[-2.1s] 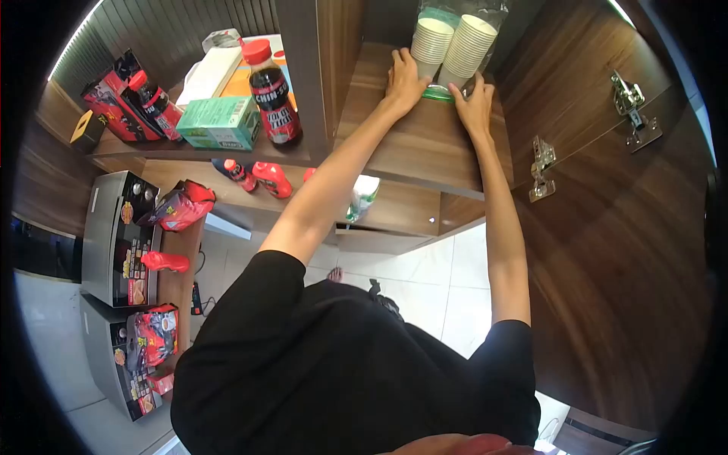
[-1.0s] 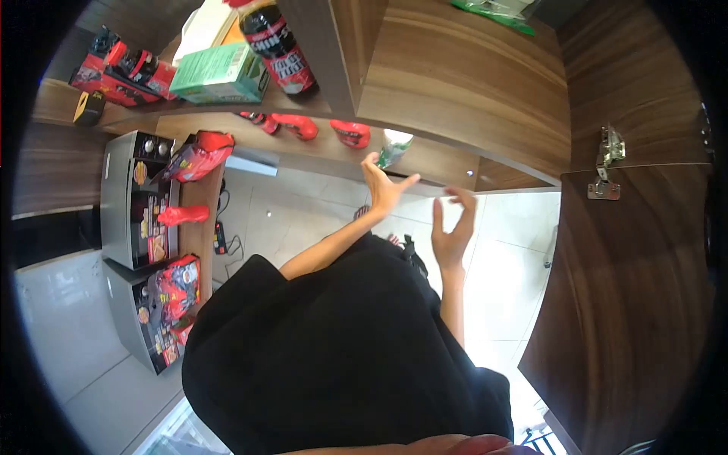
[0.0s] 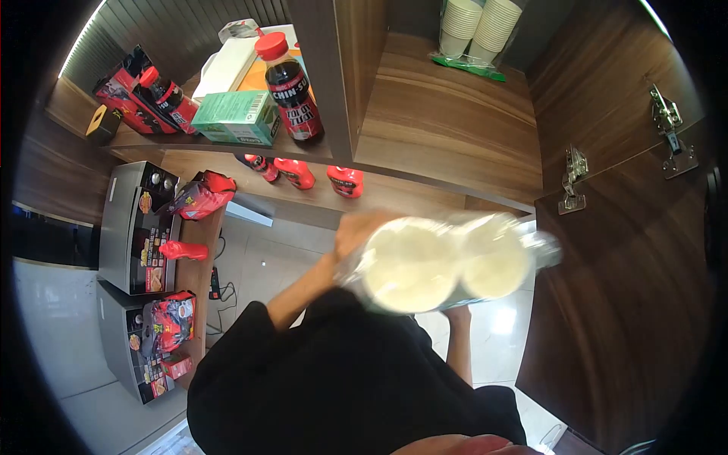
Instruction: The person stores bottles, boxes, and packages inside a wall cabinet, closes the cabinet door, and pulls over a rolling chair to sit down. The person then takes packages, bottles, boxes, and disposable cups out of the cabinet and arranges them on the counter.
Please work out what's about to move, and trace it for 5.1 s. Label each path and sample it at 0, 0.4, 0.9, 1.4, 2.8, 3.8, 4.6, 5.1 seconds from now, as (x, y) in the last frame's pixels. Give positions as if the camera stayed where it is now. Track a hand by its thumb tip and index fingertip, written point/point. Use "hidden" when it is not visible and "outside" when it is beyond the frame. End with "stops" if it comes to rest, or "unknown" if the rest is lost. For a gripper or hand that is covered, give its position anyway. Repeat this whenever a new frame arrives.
clear and green pack of paper cups: (446, 264) (503, 78) (485, 31) stops
red chili sauce bottle: (346, 181) (346, 181) (346, 181) (346, 181) (350, 184) (485, 274) (543, 135) (557, 96)
left hand: (396, 279)/(385, 231) (481, 122)/(445, 53) (449, 76)/(434, 47) (448, 74)/(436, 56) (360, 185)/(338, 165) (474, 305)/(460, 218) (506, 170)/(496, 106) (523, 130)/(515, 88)
right hand: (422, 287)/(435, 262) (477, 126)/(508, 117) (480, 80)/(503, 74) (477, 86)/(493, 76) (404, 273)/(406, 263) (428, 261)/(466, 237) (489, 150)/(527, 143) (510, 125)/(544, 113)

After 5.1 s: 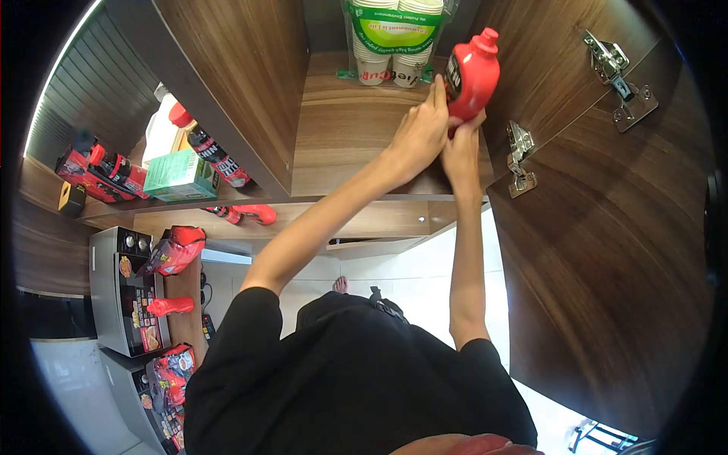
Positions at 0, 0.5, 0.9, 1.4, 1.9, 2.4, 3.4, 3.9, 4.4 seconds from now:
red chili sauce bottle: (471, 77) (470, 43) (467, 36) (473, 23) stops
dark soy sauce bottle with red cap: (213, 151) (213, 151) (213, 151) (213, 151) (207, 153) (200, 213) (433, 117) (451, 52) (445, 55)
left hand: (455, 120)/(437, 80) (460, 83)/(446, 79) (454, 76)/(448, 70) (422, 183)/(413, 150) (219, 171)/(179, 162) (227, 231)/(187, 206) (411, 169)/(402, 136) (413, 168)/(406, 148) (404, 166)/(400, 147)
right hand: (441, 119)/(475, 97) (434, 118)/(456, 95) (433, 119)/(454, 96) (409, 199)/(426, 163) (416, 201)/(417, 183) (414, 218)/(419, 197) (408, 148)/(442, 125) (432, 77)/(459, 75) (426, 106)/(444, 86)

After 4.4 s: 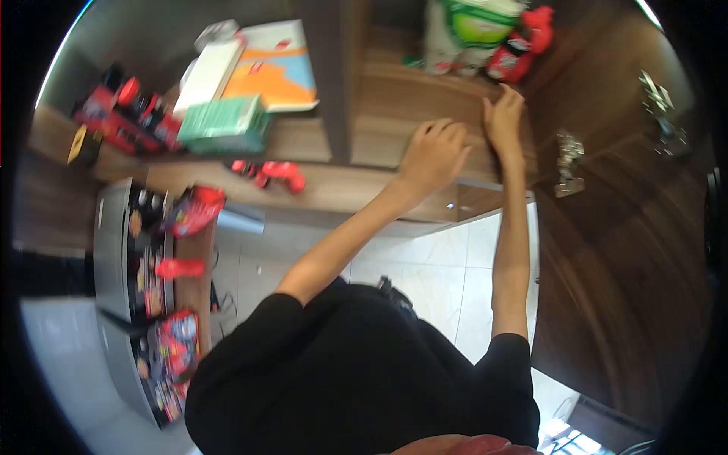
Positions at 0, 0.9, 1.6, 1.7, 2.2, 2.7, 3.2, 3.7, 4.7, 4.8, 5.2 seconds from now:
red chili sauce bottle: (283, 175) (280, 169) (344, 252) (371, 262) (495, 148) (440, 91) (423, 39) (401, 17) hidden hidden hidden
green tea box: (224, 125) (224, 125) (224, 125) (224, 125) (224, 125) (224, 125) (224, 125) (224, 125) (224, 125) (224, 125) (226, 147)
left hand: (469, 151)/(466, 132) (286, 182)/(265, 158) (348, 267)/(337, 243) (374, 283)/(365, 253) (516, 185)/(476, 86) (456, 22)/(413, 18) (435, 74)/(394, 28) (419, 46)/(382, 28) (299, 183)/(245, 175) (267, 151)/(192, 152) (259, 156)/(183, 144)
right hand: (484, 98)/(503, 83) (288, 185)/(289, 155) (352, 270)/(358, 243) (372, 284)/(388, 257) (447, 183)/(500, 160) (423, 91)/(453, 71) (408, 60)/(432, 59) (390, 63)/(410, 52) (405, 162)/(407, 145) (389, 175)/(389, 164) (382, 176)/(388, 161)

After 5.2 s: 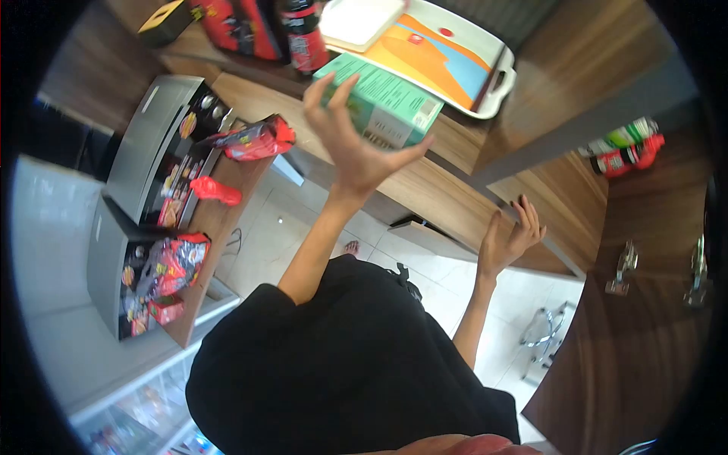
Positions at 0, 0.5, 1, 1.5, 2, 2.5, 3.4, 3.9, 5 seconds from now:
green tea box: (380, 105) (535, 258) (550, 162) hidden hidden hidden hidden hidden (547, 151)
red tea box: (166, 309) (166, 309) (166, 309) (166, 309) (166, 309) (166, 309) (166, 309) (157, 314) (624, 334)
left hand: (427, 139)/(356, 77) (523, 312)/(558, 251) (514, 266)/(526, 227) (424, 213)/(407, 193) (245, 232)/(234, 238) (309, 229)/(300, 229) (219, 329)/(218, 338) (160, 317)/(154, 323) (582, 350)/(592, 293)
right hand: (499, 210)/(515, 203) (491, 284)/(554, 307) (517, 184)/(576, 181) (532, 164)/(561, 152) (371, 260)/(357, 249) (336, 213)/(325, 197) (221, 310)/(206, 299) (154, 323)/(149, 305) (582, 365)/(635, 367)

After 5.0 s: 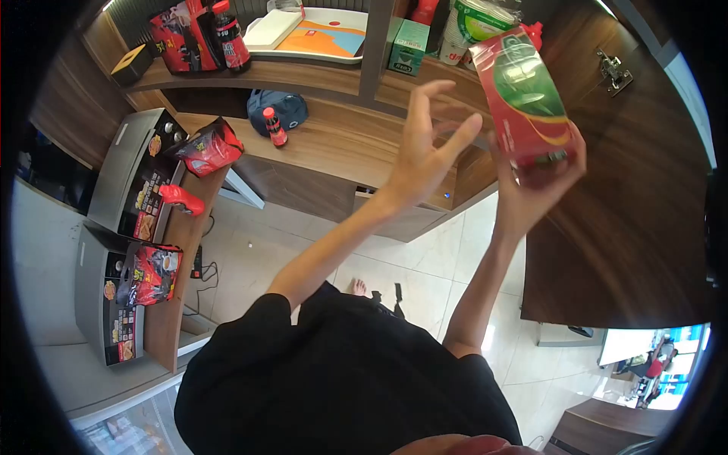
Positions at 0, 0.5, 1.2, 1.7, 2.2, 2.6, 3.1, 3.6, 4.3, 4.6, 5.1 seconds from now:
red tea box: (522, 100) (425, 31) (420, 23) stops
dark soy sauce bottle with red cap: (274, 127) (274, 127) (274, 127) (274, 127) (272, 125) (272, 137) (406, 146) (516, 80) (526, 67) (531, 63) (527, 58)
left hand: (475, 120)/(452, 83) (431, 52)/(405, 43) (405, 120)/(397, 105) (281, 284)/(279, 284) (252, 198)/(249, 197) (268, 162)/(258, 142) (408, 177)/(400, 148) (525, 102)/(502, 87) (518, 91)/(506, 72) (511, 81)/(507, 76) (496, 116)/(497, 102)
right hand: (490, 136)/(573, 126) (424, 42)/(448, 19) (423, 78)/(445, 58) (359, 249)/(354, 239) (265, 130)/(280, 108) (273, 138)/(273, 130) (426, 172)/(455, 161) (479, 184)/(482, 174) (503, 97)/(509, 98) (498, 93)/(509, 88) (497, 95)/(502, 93)

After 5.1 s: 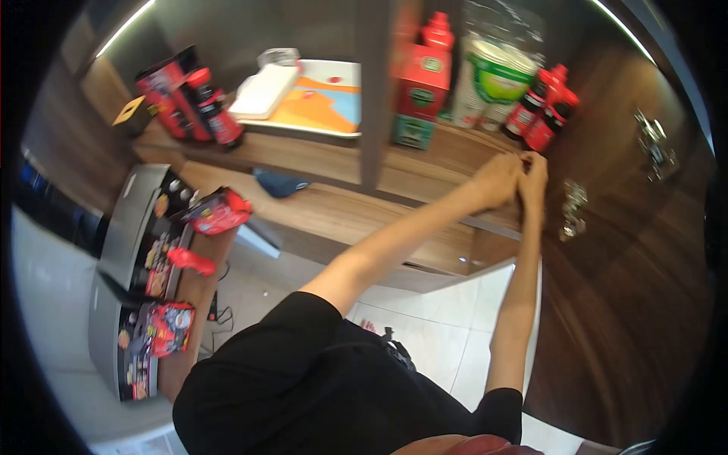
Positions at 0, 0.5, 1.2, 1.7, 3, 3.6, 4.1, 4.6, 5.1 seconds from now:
dark soy sauce bottle with red cap: (214, 109) (214, 109) (215, 105) (223, 105) (535, 143) (533, 120) hidden hidden hidden
left hand: (516, 187)/(516, 168) (353, 266)/(348, 246) (189, 162)/(186, 154) (230, 138)/(214, 118) (513, 172)/(506, 147) (509, 159)/(506, 149) (385, 278)/(382, 253) (220, 257)/(208, 255) (176, 217)/(177, 212)
right hand: (516, 160)/(523, 155) (424, 246)/(428, 235) (198, 129)/(221, 94) (201, 122)/(218, 99) (512, 154)/(534, 151) (510, 158)/(512, 156) (415, 267)/(421, 253) (250, 232)/(250, 204) (222, 190)/(221, 189)

